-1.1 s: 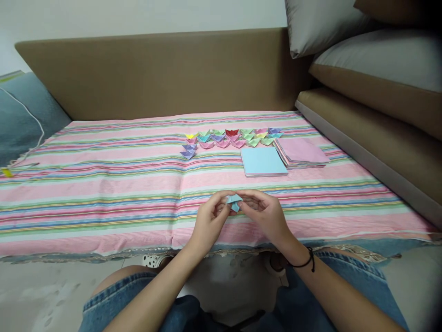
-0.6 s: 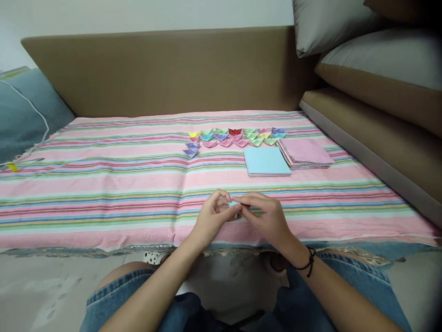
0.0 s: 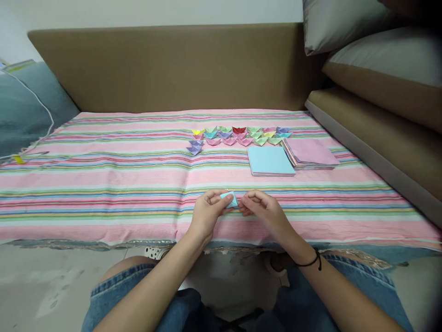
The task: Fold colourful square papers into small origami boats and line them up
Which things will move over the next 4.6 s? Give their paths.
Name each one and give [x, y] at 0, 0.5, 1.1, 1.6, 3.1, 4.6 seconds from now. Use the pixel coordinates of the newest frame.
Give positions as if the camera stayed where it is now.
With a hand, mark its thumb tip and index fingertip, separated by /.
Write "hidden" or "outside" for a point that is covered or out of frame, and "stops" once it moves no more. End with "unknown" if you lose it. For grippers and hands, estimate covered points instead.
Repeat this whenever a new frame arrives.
small light blue folded paper: [230, 199] [231, 201] [232, 203] [234, 198] [236, 197] [238, 208]
left hand: [236, 196]/[230, 194] [237, 199]/[232, 198] [239, 200]/[234, 199] [243, 202]/[235, 201] [244, 204]/[238, 206] [242, 200]/[239, 205]
right hand: [242, 198]/[241, 203] [238, 205]/[237, 205] [240, 207]/[240, 205] [242, 203]/[243, 201] [243, 203]/[244, 201] [243, 208]/[245, 209]

